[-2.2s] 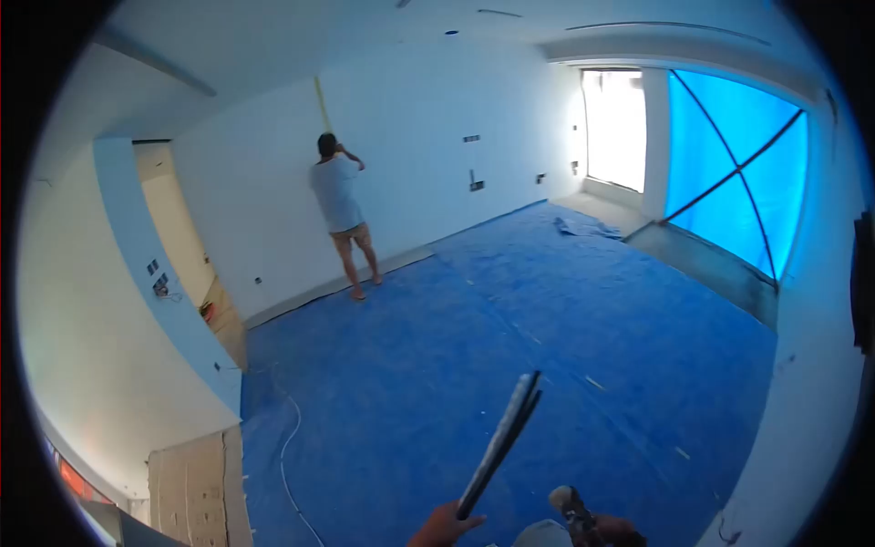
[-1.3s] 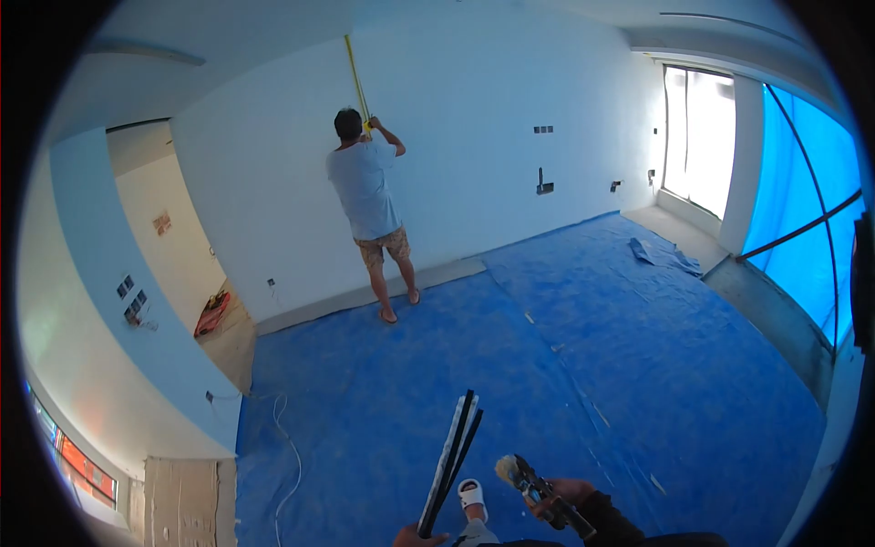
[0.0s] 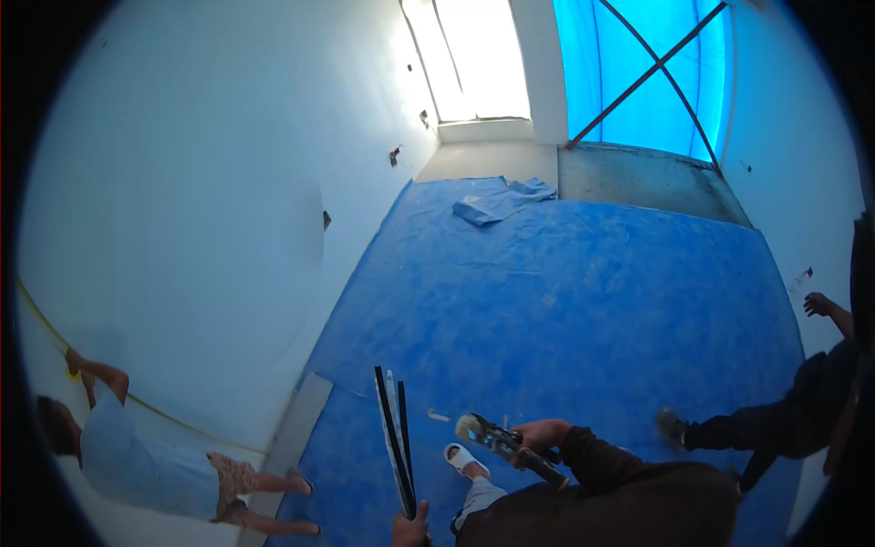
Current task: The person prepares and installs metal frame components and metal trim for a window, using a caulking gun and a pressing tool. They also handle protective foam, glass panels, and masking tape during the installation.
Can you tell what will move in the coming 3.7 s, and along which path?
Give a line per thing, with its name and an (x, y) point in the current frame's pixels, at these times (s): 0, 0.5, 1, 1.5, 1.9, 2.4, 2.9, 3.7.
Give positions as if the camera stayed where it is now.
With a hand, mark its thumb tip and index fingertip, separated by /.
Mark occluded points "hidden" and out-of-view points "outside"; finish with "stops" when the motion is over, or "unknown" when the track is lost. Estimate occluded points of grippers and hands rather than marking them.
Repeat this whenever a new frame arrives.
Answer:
bundle of black and white trim strips: (396, 444) (366, 323) (362, 272) (356, 232) (372, 198) (389, 176) (403, 184) (422, 198)
bunch of hand tools (snips and brush): (503, 443) (491, 357) (445, 262) (421, 217) (443, 204) (436, 171) (432, 162) (449, 189)
left hand: (425, 499)/(424, 511) (355, 339)/(365, 354) (364, 284)/(360, 297) (359, 240)/(355, 247) (371, 201)/(369, 204) (383, 182)/(381, 183) (394, 193)/(394, 196) (411, 202)/(409, 202)
right hand: (511, 462)/(510, 457) (483, 370)/(488, 368) (442, 266)/(445, 268) (419, 221)/(423, 222) (437, 206)/(441, 208) (432, 172)/(434, 174) (428, 162)/(432, 166) (446, 190)/(448, 192)

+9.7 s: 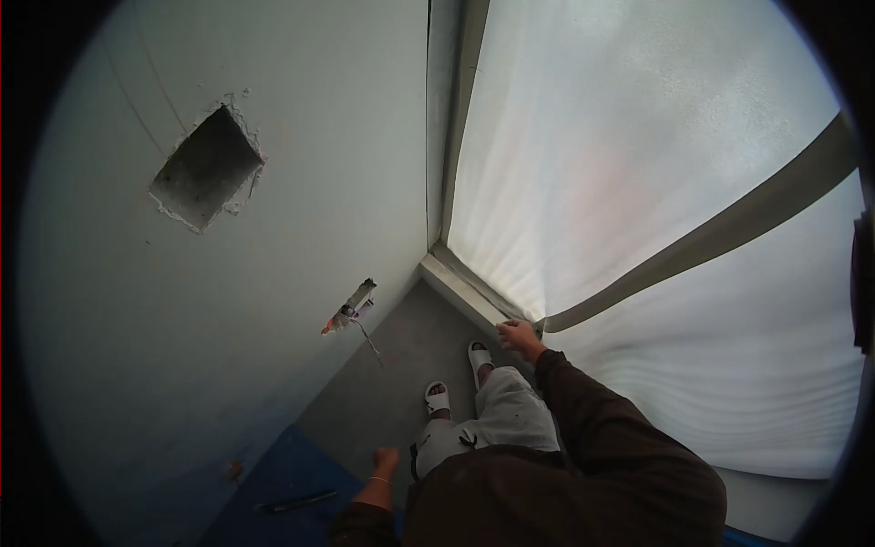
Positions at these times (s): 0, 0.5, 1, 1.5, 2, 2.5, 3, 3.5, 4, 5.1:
white protective foam sheet: (656, 219) (656, 219) (656, 219) (533, 248) (518, 253) (502, 268) (519, 260) (532, 257) (505, 269) (525, 264)
left hand: (396, 446)/(393, 449) (420, 341)/(418, 343) (459, 326)/(455, 324) (450, 328)/(445, 323) (446, 318)/(441, 314) (444, 319)/(440, 315) (443, 327)/(438, 322) (441, 328)/(435, 325) (441, 328)/(436, 325) (425, 283)/(431, 284)
right hand: (494, 327)/(497, 330) (446, 263)/(450, 260) (439, 246)/(440, 245) (446, 257)/(446, 257) (446, 248)/(447, 250) (442, 250)/(445, 248) (433, 250)/(430, 254) (447, 247)/(444, 244) (446, 258)/(444, 250) (447, 275)/(446, 270)

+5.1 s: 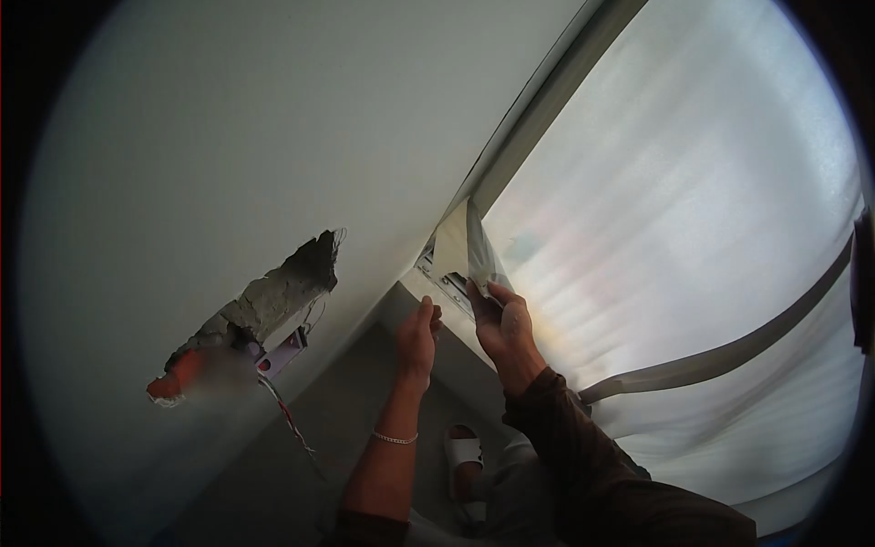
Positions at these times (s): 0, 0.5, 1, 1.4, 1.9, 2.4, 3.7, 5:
white protective foam sheet: (684, 246) (675, 239) (648, 231) (764, 200) (781, 156) (646, 259) (646, 259) (689, 461)
left hand: (438, 300)/(443, 310) (480, 235)/(480, 239) (618, 248)/(613, 269) (652, 222)/(637, 172) unknown
right hand: (494, 284)/(484, 278) (531, 295)/(518, 286) (694, 314)/(681, 298) (611, 362)/(587, 352) (605, 353)/(576, 356) (697, 532)/(680, 546) (685, 528)/(676, 533) (645, 517)/(634, 516)

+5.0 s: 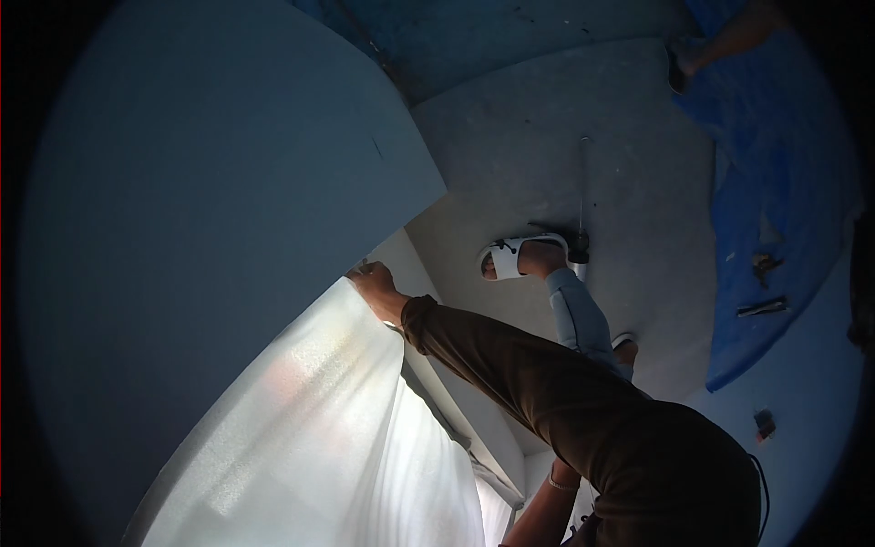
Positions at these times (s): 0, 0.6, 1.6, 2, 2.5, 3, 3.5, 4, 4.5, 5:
white protective foam sheet: (328, 438) (332, 455) (300, 524) outside outside hidden hidden hidden hidden hidden
left hand: (560, 382)/(550, 370) (537, 365)/(526, 360) (377, 420)/(376, 411) (379, 467)/(360, 450) (241, 445)/(269, 455) outside unknown
right hand: (347, 274)/(361, 272) (343, 354)/(344, 345) (296, 321)/(322, 331) (281, 355)/(299, 342) (338, 542)/(362, 528) (173, 446)/(171, 415) outside unknown

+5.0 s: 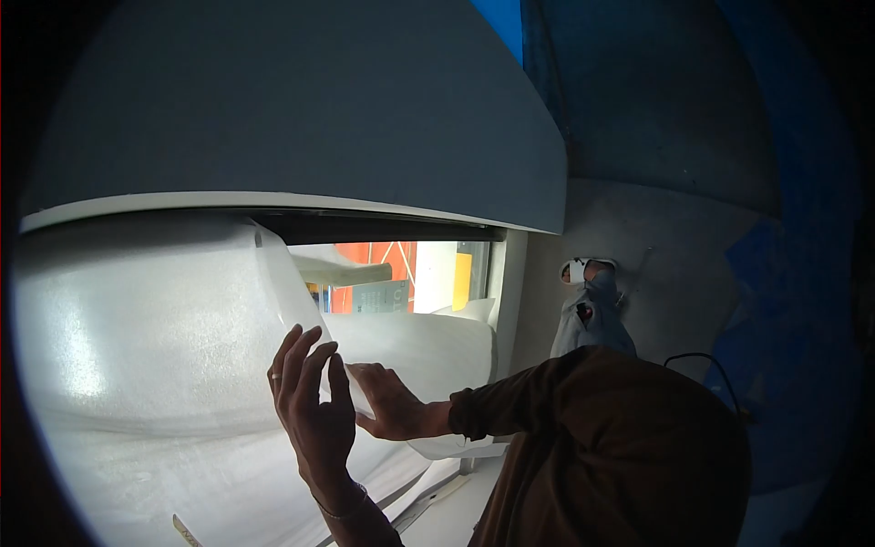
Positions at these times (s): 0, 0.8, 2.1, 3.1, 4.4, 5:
white protective foam sheet: (178, 383) (207, 376) (225, 403) hidden (405, 348) (411, 367)
left hand: (334, 359)/(336, 346) (397, 359)/(368, 366) (428, 388)/(414, 375) (536, 459)/(537, 456) (611, 402)/(611, 403) (608, 407)/(610, 406)
right hand: (354, 414)/(350, 368) (387, 373)/(393, 378) (465, 305)/(466, 305) unknown

